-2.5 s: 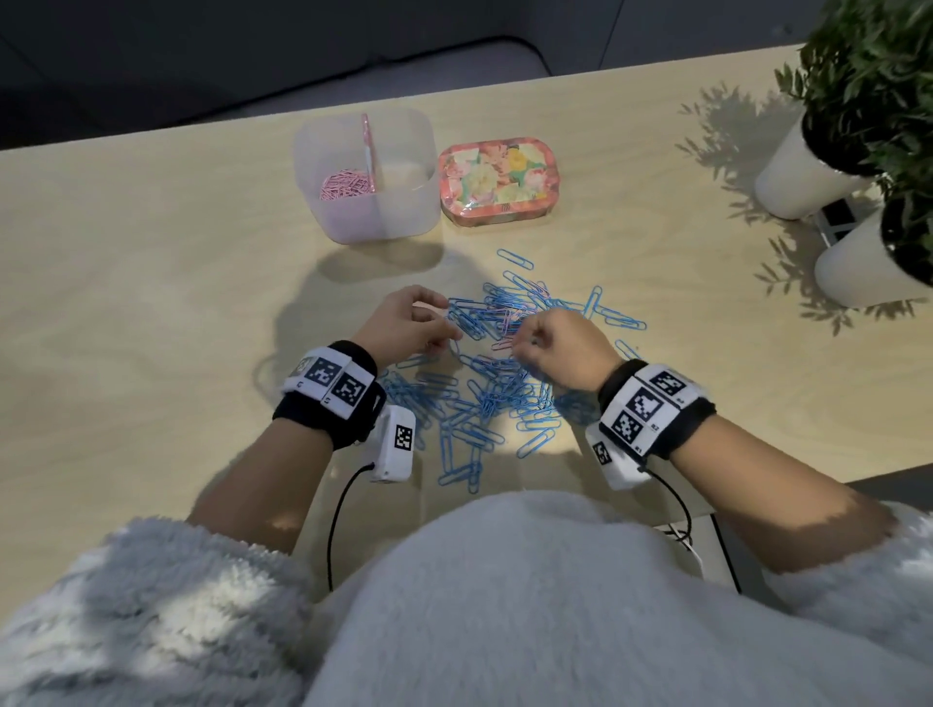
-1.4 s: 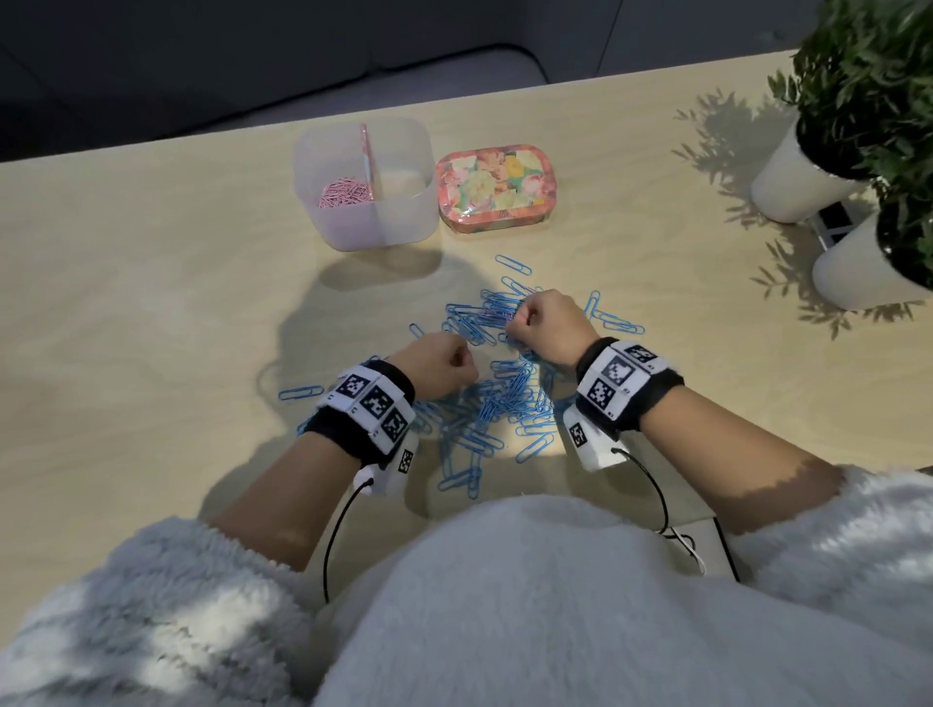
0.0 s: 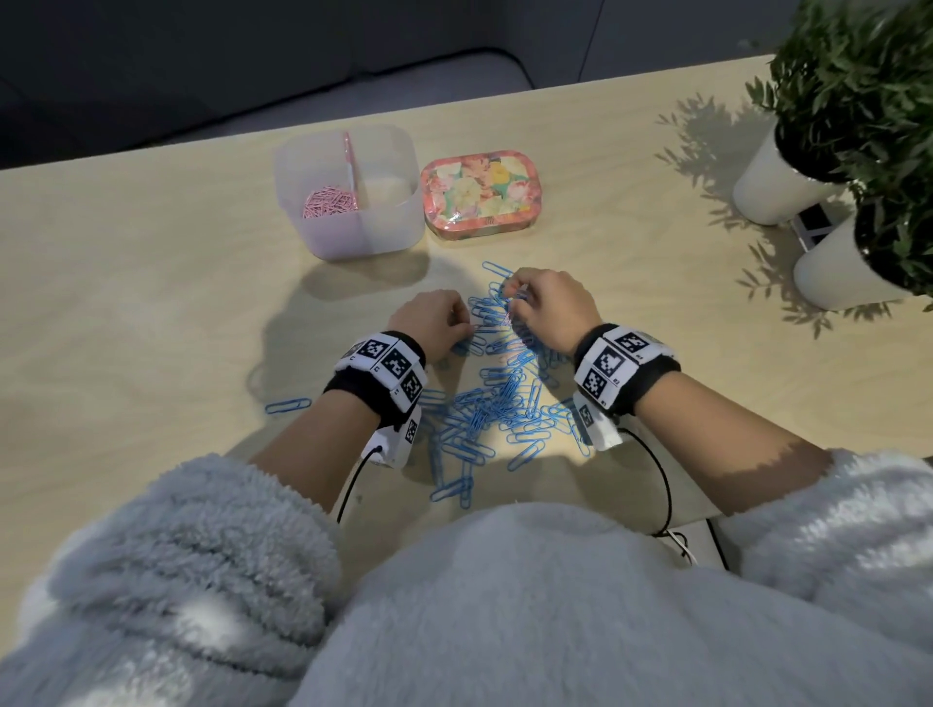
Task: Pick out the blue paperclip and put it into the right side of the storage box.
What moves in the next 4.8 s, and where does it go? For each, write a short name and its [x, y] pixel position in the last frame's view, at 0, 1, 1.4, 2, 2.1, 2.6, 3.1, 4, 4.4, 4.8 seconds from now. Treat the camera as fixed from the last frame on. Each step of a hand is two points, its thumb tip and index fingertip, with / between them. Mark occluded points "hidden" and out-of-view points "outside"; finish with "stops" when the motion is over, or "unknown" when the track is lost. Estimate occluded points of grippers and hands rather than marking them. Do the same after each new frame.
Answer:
left hand: [472, 326]/[463, 322] [473, 336]/[473, 330] [503, 351]/[483, 345] [494, 353]/[484, 349] [494, 353]/[480, 352] [514, 310]/[500, 320] [498, 316]/[497, 312] [497, 288]/[490, 294] [307, 155]/[310, 183] [299, 173]/[323, 168]
right hand: [513, 304]/[506, 301] [533, 360]/[537, 360] [498, 340]/[502, 337] [570, 292]/[568, 301] [535, 305]/[553, 317] [568, 318]/[564, 311] [535, 338]/[546, 341] [525, 300]/[532, 298] [543, 295]/[561, 292] [438, 186]/[452, 193]

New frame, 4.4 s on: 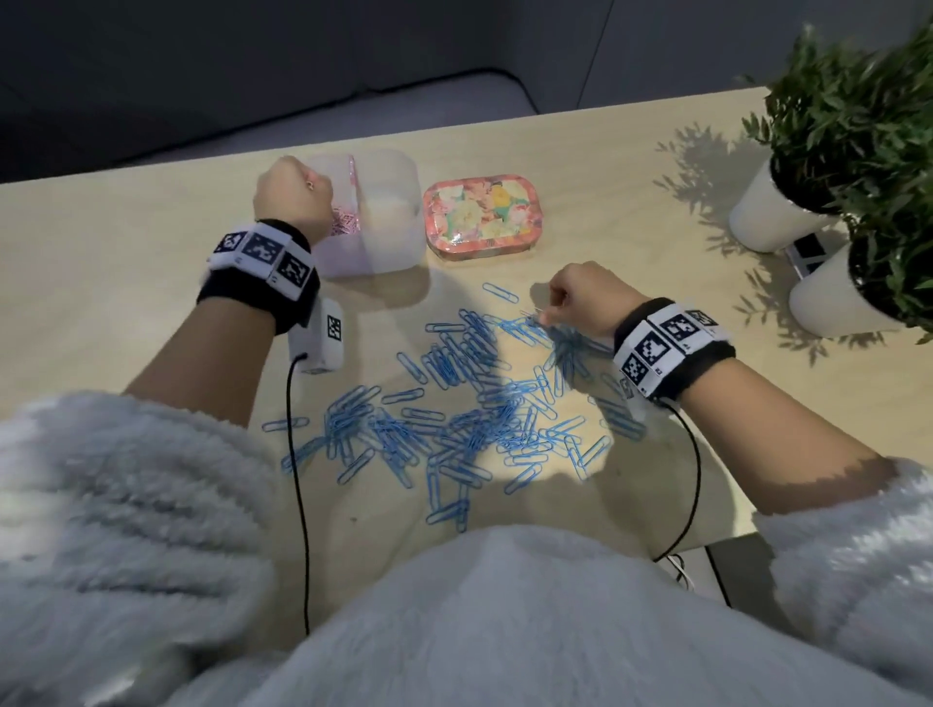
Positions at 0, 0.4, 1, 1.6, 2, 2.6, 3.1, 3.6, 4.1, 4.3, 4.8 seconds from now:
pile of blue paperclips: [478, 411] [478, 411] [478, 411] [481, 409] [479, 401] [457, 412] [453, 410] [480, 418] stops
bunch of blue paperclips: hidden hidden hidden hidden hidden hidden [456, 365] [433, 219] [385, 213] hidden hidden
bunch of blue paperclips: hidden hidden hidden hidden hidden hidden hidden [391, 386] [380, 283] [377, 199] [402, 206]
left hand: [312, 177]/[314, 204] [304, 195]/[327, 189] [278, 392]/[273, 384] [325, 436]/[315, 430] [396, 420]/[374, 395] [432, 394]/[422, 371] [433, 399]/[426, 370] [402, 396]/[400, 369] [385, 290]/[381, 267] [382, 199]/[374, 182] [385, 227]/[397, 224]
right hand: [543, 318]/[560, 315] [440, 211]/[454, 218] [326, 216]/[315, 223] [612, 380]/[641, 364] [591, 340]/[587, 332] [467, 366]/[475, 344] [468, 376]/[460, 359] [425, 219]/[445, 214] [376, 189]/[389, 187] [407, 161]/[401, 168] [563, 275]/[562, 287]

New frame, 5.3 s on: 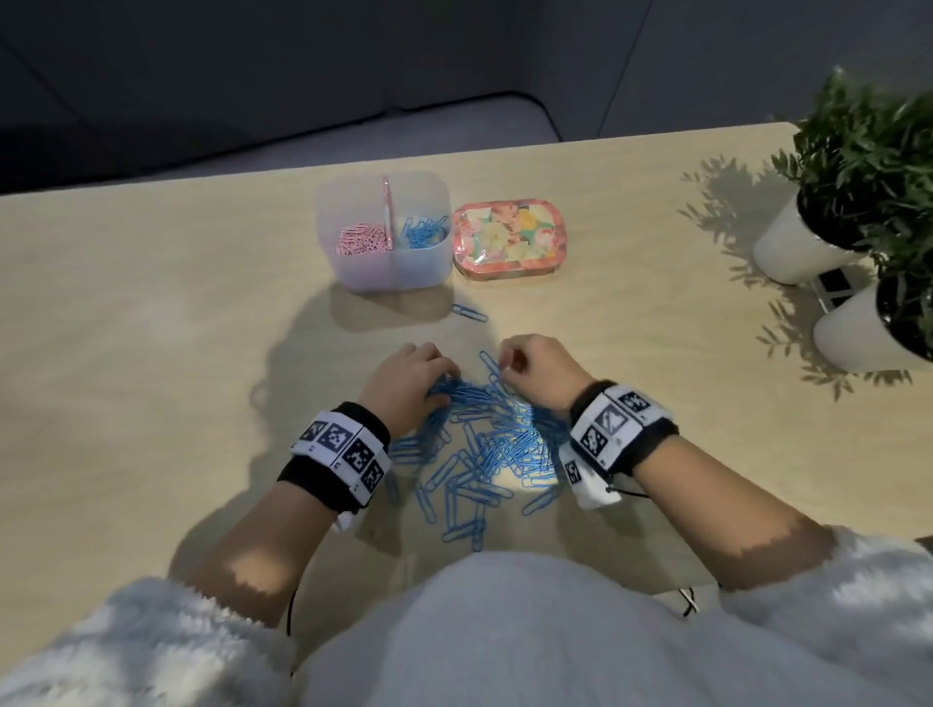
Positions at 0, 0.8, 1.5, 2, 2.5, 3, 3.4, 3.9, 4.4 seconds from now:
bunch of blue paperclips: hidden [453, 387] [435, 197] hidden hidden hidden hidden hidden hidden
bunch of blue paperclips: hidden [435, 388] [410, 350] [403, 201] hidden hidden hidden hidden hidden
bunch of blue paperclips: hidden hidden hidden hidden hidden hidden hidden [495, 354] [429, 183]
bunch of blue paperclips: hidden hidden hidden hidden hidden hidden hidden [426, 392] [410, 365]
left hand: [450, 399]/[454, 372] [434, 395]/[437, 381] [414, 366]/[414, 355] [411, 223]/[398, 227] [425, 305]/[418, 306] [469, 430]/[462, 401] [478, 452]/[464, 388] [444, 410]/[434, 389] [428, 372]/[421, 361]
right hand: [508, 375]/[501, 372] [473, 395]/[467, 384] [434, 211]/[445, 208] [466, 197]/[451, 205] [607, 457]/[609, 401] [528, 438]/[525, 395] [486, 448]/[487, 388] [488, 371]/[490, 360] [418, 207]/[434, 207]

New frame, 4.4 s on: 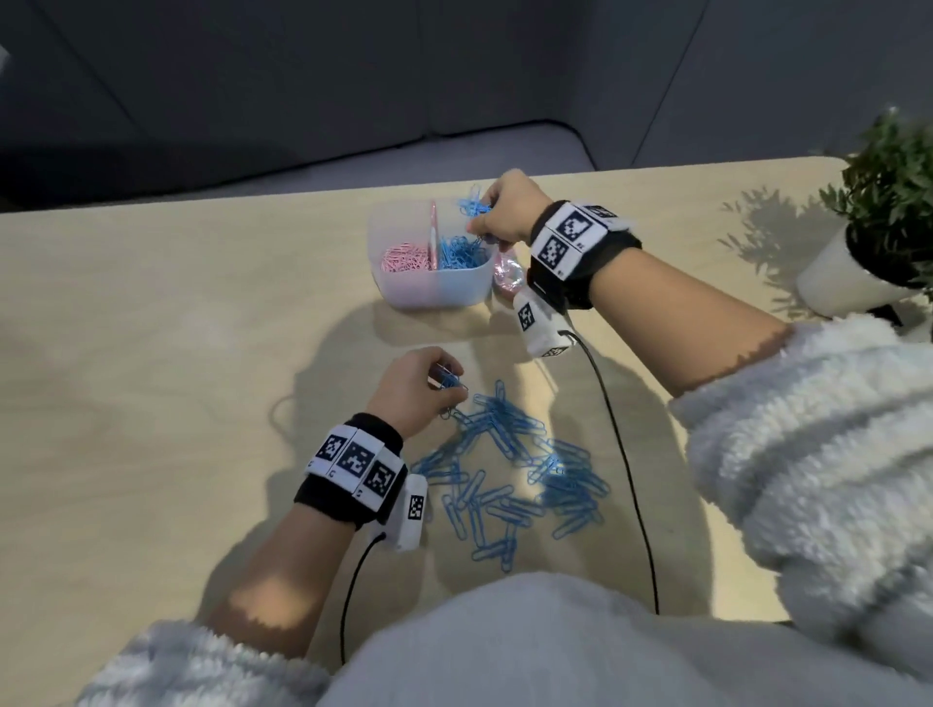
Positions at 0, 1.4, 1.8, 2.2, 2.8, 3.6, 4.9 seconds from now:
pile of blue paperclips: [518, 466] [509, 456] [498, 447] [486, 441] [498, 429] [498, 429] [486, 416]
left hand: [465, 388]/[458, 377] [518, 542]/[461, 423] [472, 531]/[448, 431] [469, 487]/[466, 400] [454, 418]/[461, 401] [440, 248]/[448, 255] [477, 430]/[483, 407]
right hand: [463, 230]/[479, 230] [522, 534]/[520, 429] [561, 533]/[538, 419] [502, 457]/[489, 383] [515, 375]/[509, 368] [489, 241]/[472, 233] [498, 420]/[486, 398]

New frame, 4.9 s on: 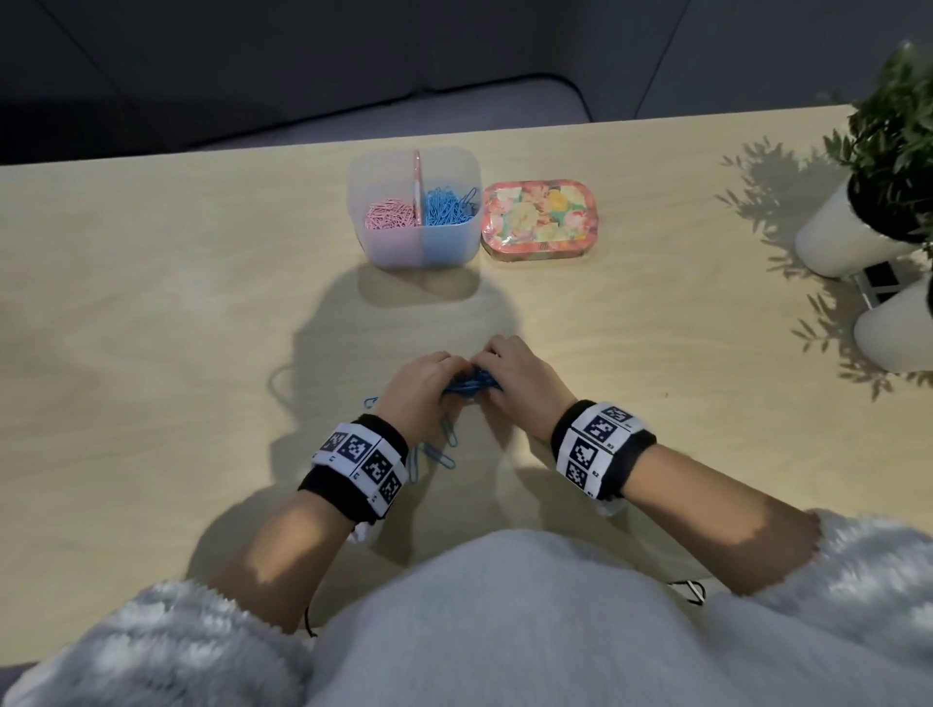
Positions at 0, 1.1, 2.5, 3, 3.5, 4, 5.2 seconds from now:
pile of blue paperclips: [472, 382] [443, 212] stops
bunch of blue paperclips: hidden hidden [506, 392] [516, 386] [544, 353] [461, 170] hidden
left hand: [463, 395]/[469, 372] [420, 310]/[418, 293] [490, 379]/[484, 360] [479, 384]/[475, 372] [459, 195]/[454, 194] [403, 300]/[405, 303] [399, 435]/[397, 421]
right hand: [484, 385]/[473, 363] [447, 176]/[448, 185] [520, 391]/[518, 389] [541, 447]/[534, 415] [553, 354]/[559, 357] [465, 185]/[468, 189] [469, 407]/[466, 404]

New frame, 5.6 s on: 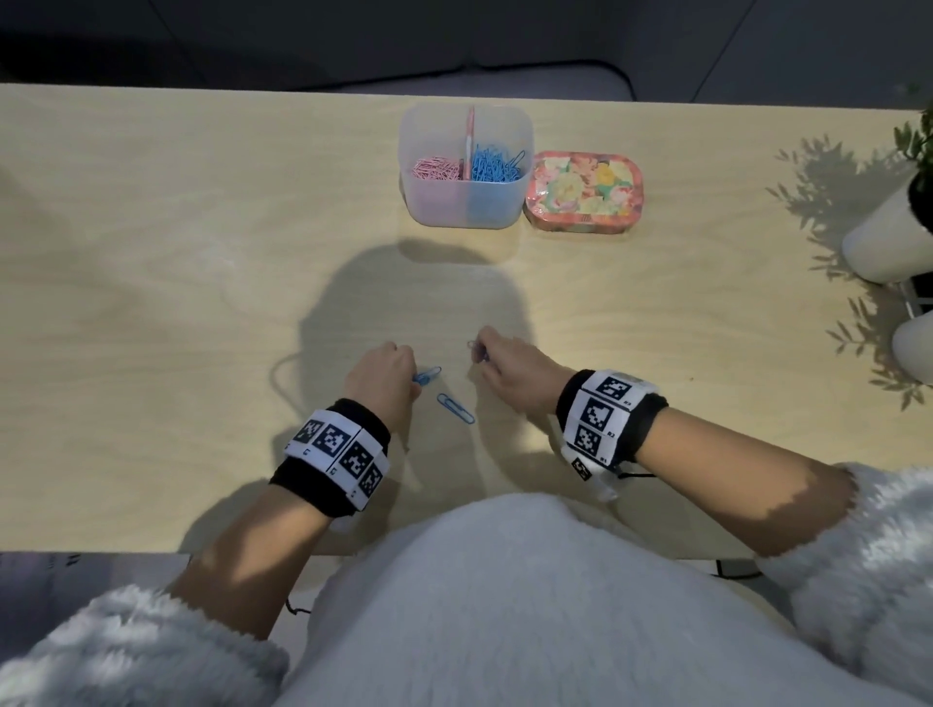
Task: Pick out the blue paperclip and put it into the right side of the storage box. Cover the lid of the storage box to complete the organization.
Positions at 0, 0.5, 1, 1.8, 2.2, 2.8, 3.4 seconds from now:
floral box lid: [583, 189] [583, 189] [583, 189] [582, 176] [613, 156] [496, 124] [487, 137]
few blue paperclips: [426, 376] [466, 240] hidden hidden hidden hidden hidden
left hand: [414, 377]/[405, 372] [462, 249]/[456, 240] [469, 122]/[465, 126] [411, 153]/[399, 130] [419, 168]/[409, 140] [417, 99]/[429, 137] [429, 135]/[438, 137]
right hand: [484, 362]/[479, 365] [470, 397]/[483, 396] [537, 183]/[548, 178] [612, 186]/[655, 196] [651, 168]/[686, 149] [525, 125]/[551, 127] [522, 145]/[547, 140]

